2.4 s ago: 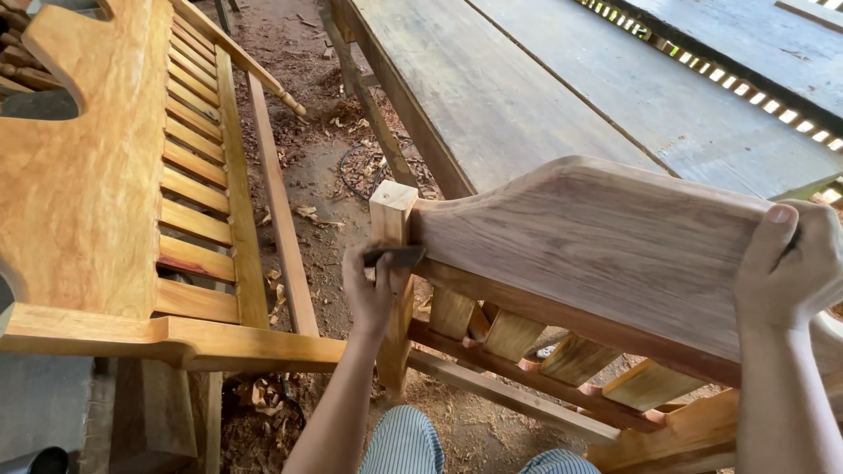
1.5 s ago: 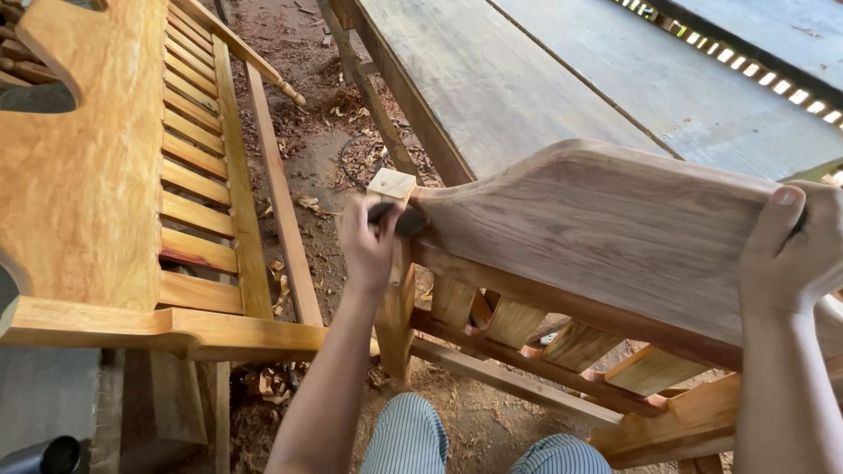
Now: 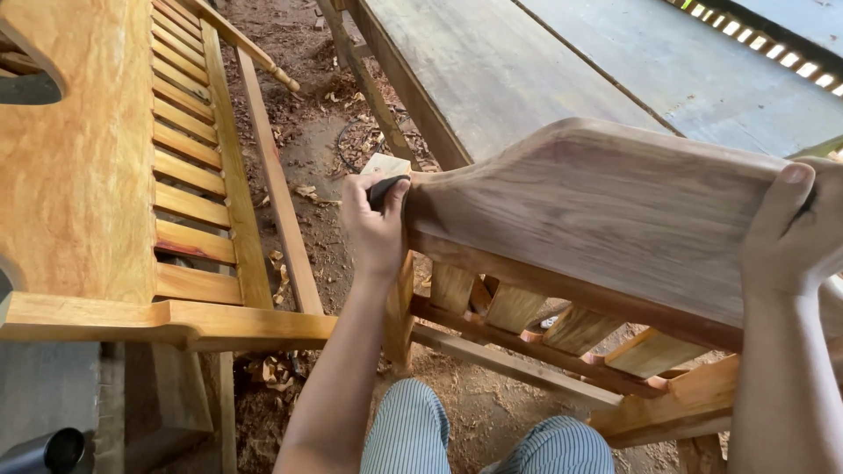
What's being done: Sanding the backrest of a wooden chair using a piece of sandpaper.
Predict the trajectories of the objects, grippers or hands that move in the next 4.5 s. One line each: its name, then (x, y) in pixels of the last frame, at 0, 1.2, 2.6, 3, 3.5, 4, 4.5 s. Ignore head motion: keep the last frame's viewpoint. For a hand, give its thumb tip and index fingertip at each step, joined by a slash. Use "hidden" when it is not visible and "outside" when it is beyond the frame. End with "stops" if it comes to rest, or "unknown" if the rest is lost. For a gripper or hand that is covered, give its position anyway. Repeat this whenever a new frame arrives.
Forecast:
folded dark gray sandpaper: (386, 191) (389, 269) (327, 273) (354, 224) (348, 233) (383, 246) (387, 280)
left hand: (400, 189)/(384, 193) (397, 252)/(384, 250) (348, 265)/(343, 268) (407, 238)/(334, 185) (363, 231)/(340, 222) (401, 242)/(380, 236) (397, 272)/(383, 275)

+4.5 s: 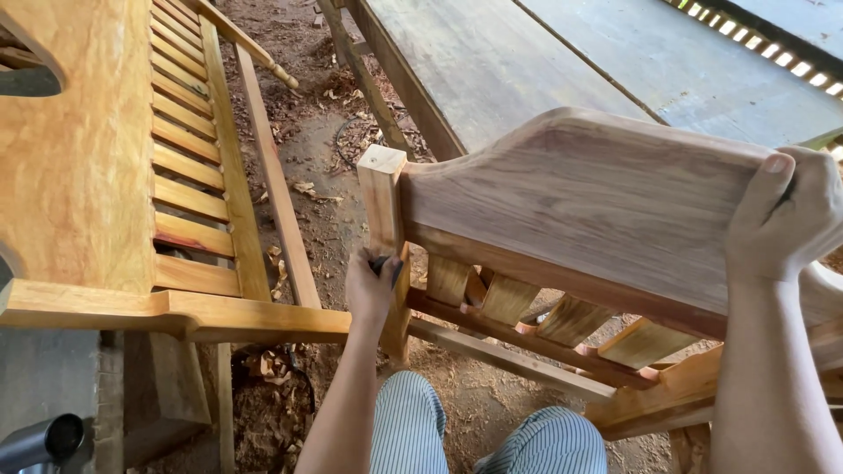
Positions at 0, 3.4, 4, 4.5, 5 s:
folded dark gray sandpaper: (383, 266) (543, 430) (412, 324) (393, 193) (388, 219)
left hand: (393, 258)/(380, 261) (472, 360)/(471, 326) (407, 321)/(422, 312) (393, 190)/(384, 194) (390, 215)/(380, 218)
right hand: (783, 169)/(767, 184) (549, 435)/(544, 426) (546, 245)/(549, 235) (630, 115)/(638, 129) (630, 119)/(636, 131)

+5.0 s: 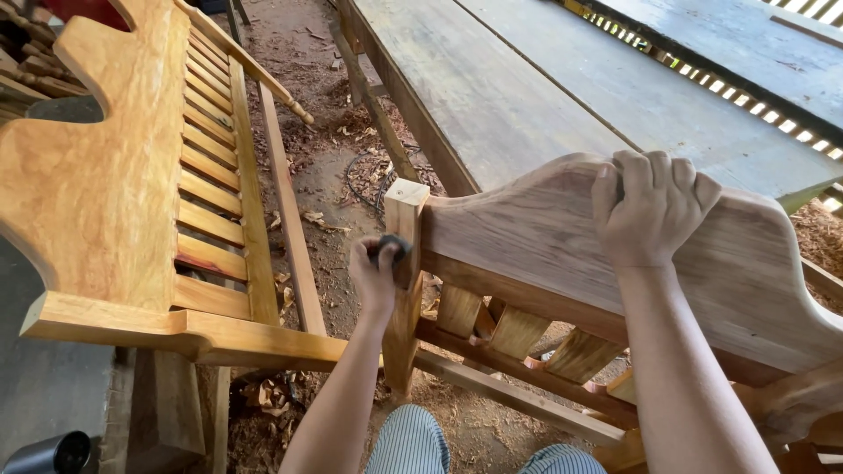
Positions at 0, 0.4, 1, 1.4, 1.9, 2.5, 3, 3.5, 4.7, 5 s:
folded dark gray sandpaper: (390, 249) (388, 227) (349, 270) (369, 302) (373, 278) (415, 368) (586, 407) outside outside outside
left hand: (392, 245)/(382, 248) (386, 221)/(380, 228) (348, 272)/(341, 262) (375, 308)/(374, 287) (376, 278)/(386, 268) (418, 359)/(424, 356) (595, 402)/(599, 377) (658, 270)/(650, 221) outside (755, 249)/(708, 205)
right hand: (615, 164)/(622, 174) (615, 166)/(617, 174) (614, 164)/(618, 171) (611, 165)/(615, 169) (602, 164)/(611, 165) (598, 179)/(624, 150) (600, 419)/(582, 395) outside outside outside

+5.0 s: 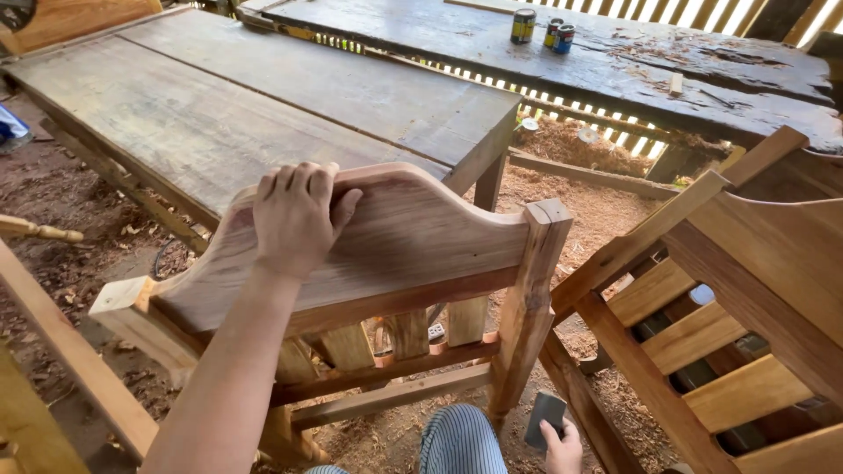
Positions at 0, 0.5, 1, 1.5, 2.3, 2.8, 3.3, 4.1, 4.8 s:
folded dark gray sandpaper: (545, 420) (501, 323) (412, 200) (323, 199) (330, 177) (367, 182) (470, 228) (490, 263) (399, 231)
left hand: (358, 192)/(325, 173) (236, 216)/(219, 236) (209, 246)/(201, 259) (208, 242)/(207, 259) (199, 244)/(207, 248) (193, 243)/(202, 251) (188, 250)/(193, 261) (181, 251)/(189, 257) (180, 252)/(188, 255)
right hand: (545, 419)/(550, 411) (499, 332)/(505, 315) (414, 212)/(407, 186) (283, 239)/(291, 180) (274, 228)/(322, 157) (300, 218)/(368, 160) (422, 244)/(466, 207) (441, 260)/(488, 249) (365, 231)/(424, 213)

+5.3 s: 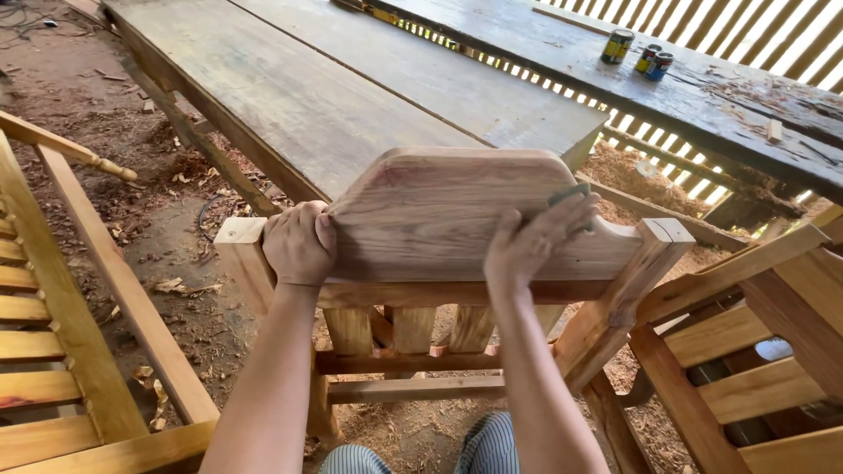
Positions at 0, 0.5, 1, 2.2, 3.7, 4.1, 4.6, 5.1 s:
folded dark gray sandpaper: (570, 208) (555, 184) (553, 170) (447, 174) (477, 174) (419, 155) (430, 168) (427, 164)
right hand: (518, 201)/(576, 188) (480, 196)/(540, 164) (485, 207)/(522, 151) (389, 252)/(396, 184) (418, 252)/(431, 191) (370, 229)/(366, 164) (363, 227)/(381, 161) (353, 221)/(380, 151)

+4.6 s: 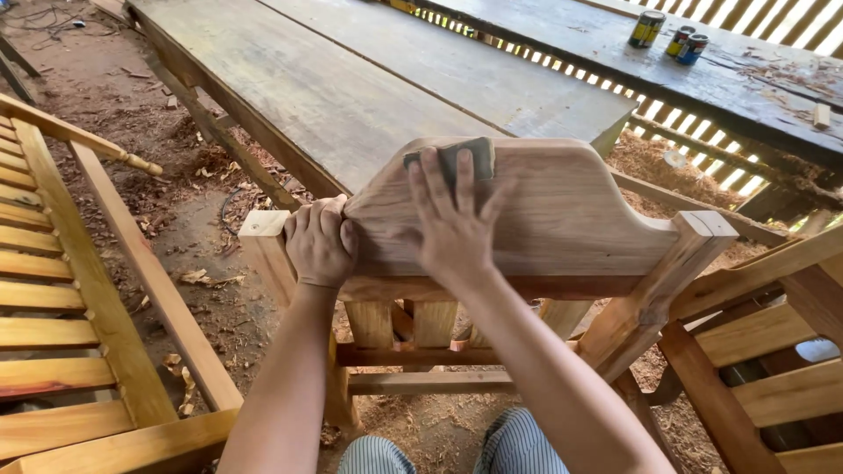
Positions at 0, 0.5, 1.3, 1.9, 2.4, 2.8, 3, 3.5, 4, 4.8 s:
folded dark gray sandpaper: (450, 163) (448, 160) (427, 190) (421, 238) (610, 198) (617, 178) (614, 181) (613, 180) (607, 176) (614, 185)
left hand: (347, 217)/(334, 216) (352, 221)/(338, 205) (350, 221)/(336, 201) (344, 222)/(331, 204) (343, 221)/(333, 201) (341, 217)/(330, 207) (331, 205)/(326, 206) (349, 178)/(346, 195) (354, 176)/(341, 106) (348, 176)/(349, 111)
right hand: (383, 225)/(400, 158) (373, 218)/(399, 147) (391, 248)/(397, 190) (394, 295)/(391, 246) (557, 222)/(602, 190) (632, 161)/(625, 162) (622, 169)/(615, 174) (595, 188)/(599, 179) (590, 186)/(601, 181) (600, 169)/(604, 177)

